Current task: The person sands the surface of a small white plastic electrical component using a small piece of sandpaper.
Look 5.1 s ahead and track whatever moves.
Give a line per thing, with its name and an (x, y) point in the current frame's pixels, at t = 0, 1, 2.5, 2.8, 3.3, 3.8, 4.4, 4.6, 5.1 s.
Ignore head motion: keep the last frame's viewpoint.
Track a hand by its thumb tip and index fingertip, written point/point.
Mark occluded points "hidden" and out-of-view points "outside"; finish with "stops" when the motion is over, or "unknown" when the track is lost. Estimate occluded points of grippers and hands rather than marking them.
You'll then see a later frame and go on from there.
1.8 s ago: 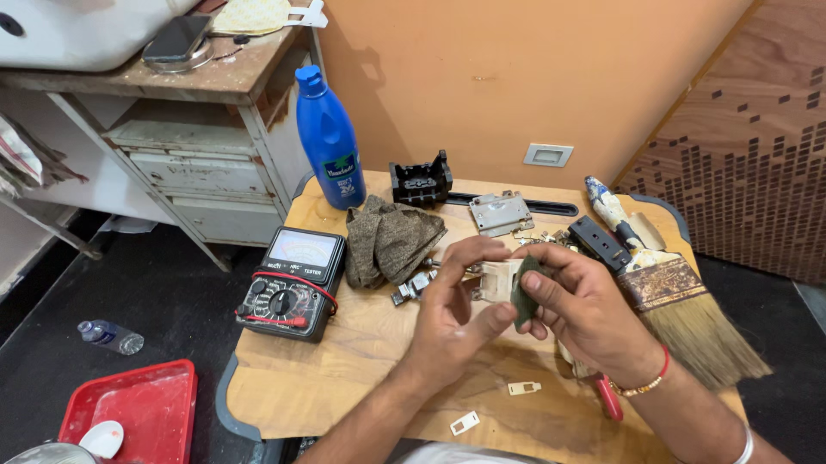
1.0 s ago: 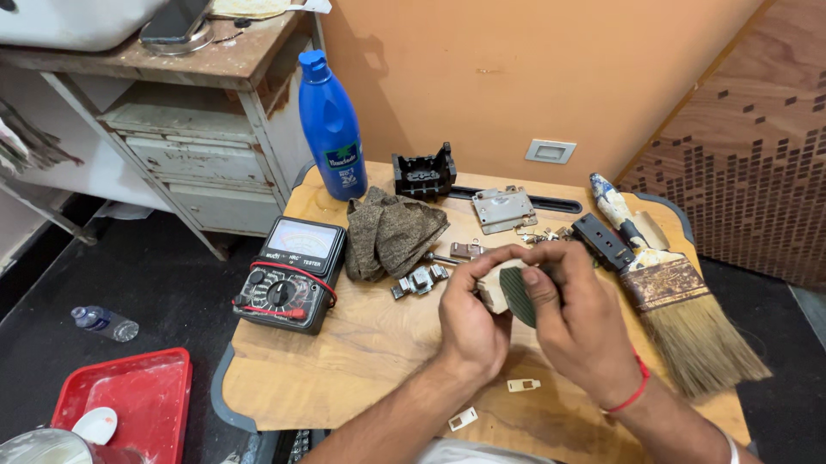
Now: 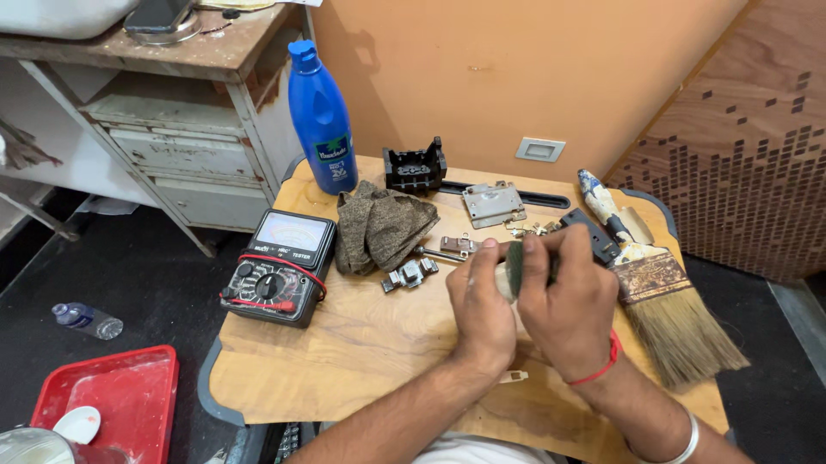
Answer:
small white plastic component: (505, 280) (511, 273) (520, 265) (522, 273) (519, 279) (508, 263) (513, 272) (508, 264) (521, 266)
small green piece of sandpaper: (515, 268) (524, 263) (535, 241) (534, 245) (523, 246) (515, 286) (528, 254) (521, 271) (537, 258)
left hand: (488, 244)/(523, 248) (474, 229)/(524, 236) (484, 228)/(517, 249) (487, 229)/(520, 246) (493, 236)/(524, 255) (476, 227)/(516, 249) (474, 235)/(517, 243) (467, 231)/(509, 236) (481, 233)/(523, 241)
right hand: (538, 227)/(553, 237) (549, 229)/(562, 243) (544, 223)/(560, 237) (544, 222)/(557, 240) (534, 231)/(551, 247) (530, 238)/(551, 259) (543, 230)/(558, 249) (540, 231)/(553, 251) (562, 219)/(568, 222)

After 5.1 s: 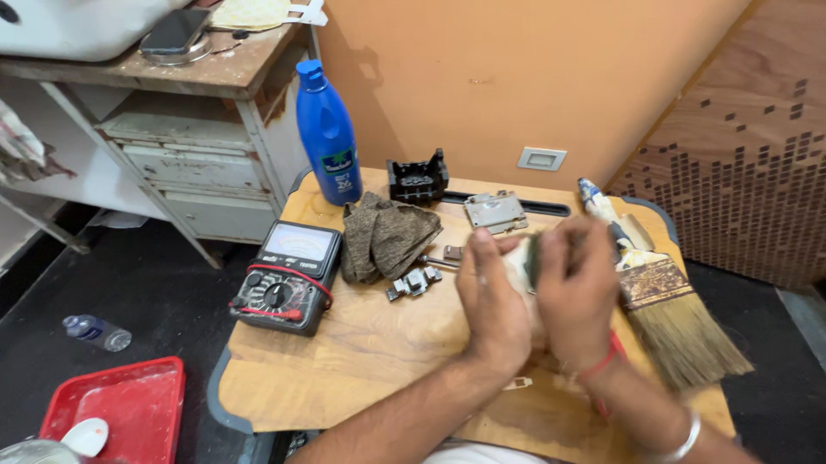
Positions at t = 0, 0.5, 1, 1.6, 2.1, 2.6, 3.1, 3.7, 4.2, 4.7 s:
small white plastic component: (519, 268) (522, 269) (523, 275) (512, 278) (516, 273) (534, 284) (513, 267) (515, 267) (519, 271) (523, 274)
small green piece of sandpaper: (534, 260) (542, 251) (548, 257) (530, 283) (539, 270) (580, 232) (590, 247) (547, 270) (539, 268) (548, 261)
left hand: (480, 237)/(521, 245) (475, 233)/(518, 238) (473, 234)/(515, 245) (479, 230)/(520, 248) (476, 229)/(517, 241) (484, 240)/(528, 249) (468, 227)/(507, 238) (491, 236)/(511, 241) (492, 243)/(517, 243) (498, 246)/(519, 248)
right hand: (557, 223)/(564, 225) (556, 222)/(568, 235) (557, 237)/(572, 254) (552, 238)/(565, 257) (559, 236)/(573, 258) (601, 201)/(610, 220) (608, 217)/(589, 215) (560, 238)/(555, 232) (561, 238)/(568, 239) (563, 243)/(576, 250)

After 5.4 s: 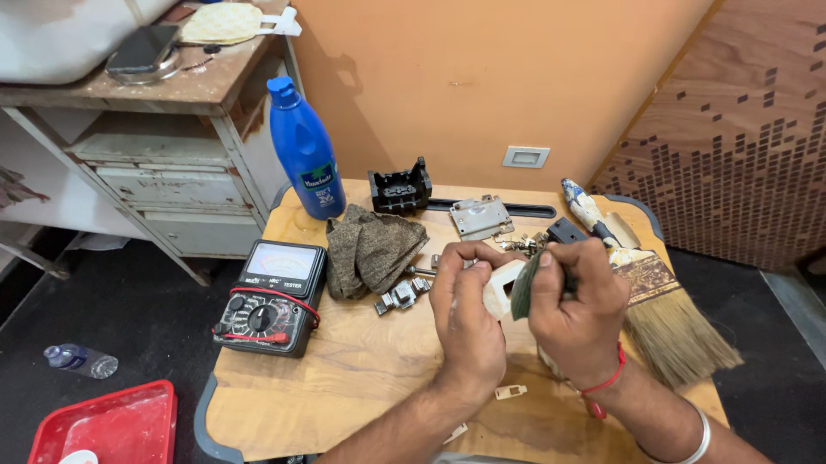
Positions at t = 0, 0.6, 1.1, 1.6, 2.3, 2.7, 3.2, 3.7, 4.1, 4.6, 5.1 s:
small white plastic component: (503, 289) (500, 298) (492, 289) (499, 307) (497, 306) (497, 304) (496, 305) (502, 292) (497, 285) (503, 294) (495, 284)
small green piece of sandpaper: (524, 286) (524, 288) (505, 310) (516, 303) (508, 311) (514, 305) (513, 306) (531, 287) (513, 298) (523, 275) (514, 302)
left hand: (479, 267)/(497, 262) (475, 274)/(491, 269) (470, 274)/(483, 270) (487, 272)/(499, 274) (488, 273)/(490, 271) (483, 271)/(487, 268) (481, 276)/(482, 270) (477, 264)/(474, 258) (475, 260)/(471, 254) (490, 271)/(477, 259) (479, 262)/(464, 249)
right hand: (543, 261)/(552, 264) (542, 263)/(552, 265) (527, 271)/(534, 271) (523, 272)/(527, 264) (521, 274)/(530, 270) (526, 271)/(538, 271) (526, 270)/(537, 267) (542, 254)/(551, 254) (530, 262)/(536, 261) (541, 237)/(548, 239) (531, 263)/(540, 263)

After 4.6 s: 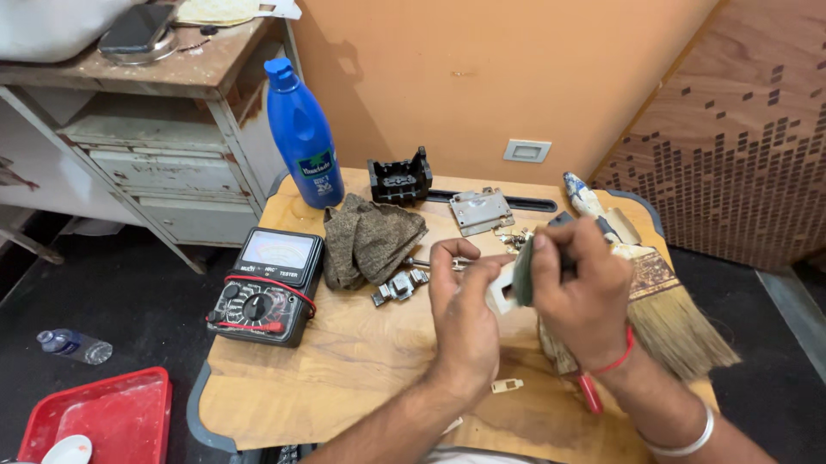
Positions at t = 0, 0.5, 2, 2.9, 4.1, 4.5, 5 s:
small white plastic component: (503, 290) (496, 279) (499, 298) (499, 293) (502, 299) (491, 312) (497, 309)
small green piece of sandpaper: (524, 271) (514, 299) (522, 285) (527, 289) (523, 285) (507, 307) (516, 293)
left hand: (491, 266)/(477, 254) (480, 257)/(464, 243) (484, 273)/(471, 263) (477, 269)/(466, 260) (484, 272)/(473, 262) (455, 243)/(490, 259) (453, 237)/(488, 251)
right hand: (544, 233)/(550, 235) (533, 259)/(542, 259) (539, 253)/(549, 256) (538, 261)/(550, 263) (537, 258)/(547, 259) (527, 264)/(536, 263) (525, 269)/(536, 269)

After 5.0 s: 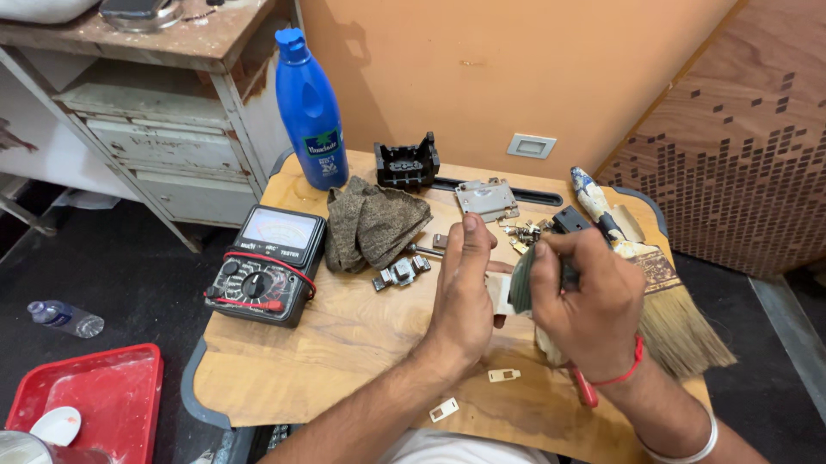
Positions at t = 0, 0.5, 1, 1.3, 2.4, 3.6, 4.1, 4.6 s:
small white plastic component: (501, 295) (490, 294) (500, 272) (500, 279) (505, 273) (518, 288) (516, 273) (516, 271)
small green piece of sandpaper: (521, 280) (503, 304) (522, 276) (523, 281) (509, 301) (544, 280) (524, 296) (520, 308)
left hand: (461, 219)/(494, 236) (465, 218)/(497, 231) (460, 224)/(472, 235) (468, 225)/(474, 241) (490, 246)/(472, 250) (504, 252)/(478, 249) (502, 247)/(477, 246) (500, 246)/(476, 245)
right hand: (532, 255)/(543, 256) (523, 267)/(532, 266) (542, 251)/(553, 247) (544, 249)/(554, 242) (536, 263)/(544, 256) (565, 249)/(567, 243) (550, 260)/(558, 256) (551, 260)/(561, 262)

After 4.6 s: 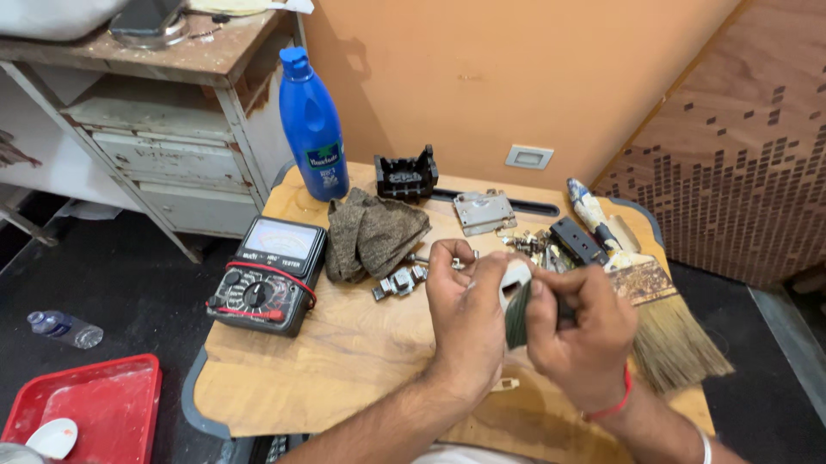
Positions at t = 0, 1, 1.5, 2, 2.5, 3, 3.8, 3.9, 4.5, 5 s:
small green piece of sandpaper: (518, 316) (523, 304) (534, 292) (542, 282) (539, 282) (543, 286) (542, 287) (530, 299) (522, 316) (528, 308)
right hand: (548, 269)/(558, 271) (553, 260)/(563, 263) (556, 255)/(565, 255) (555, 251)/(564, 256) (556, 252)/(566, 254) (552, 263)/(561, 266) (555, 263)/(566, 270) (555, 260)/(563, 263) (541, 270)/(552, 273) (550, 265)/(561, 269)

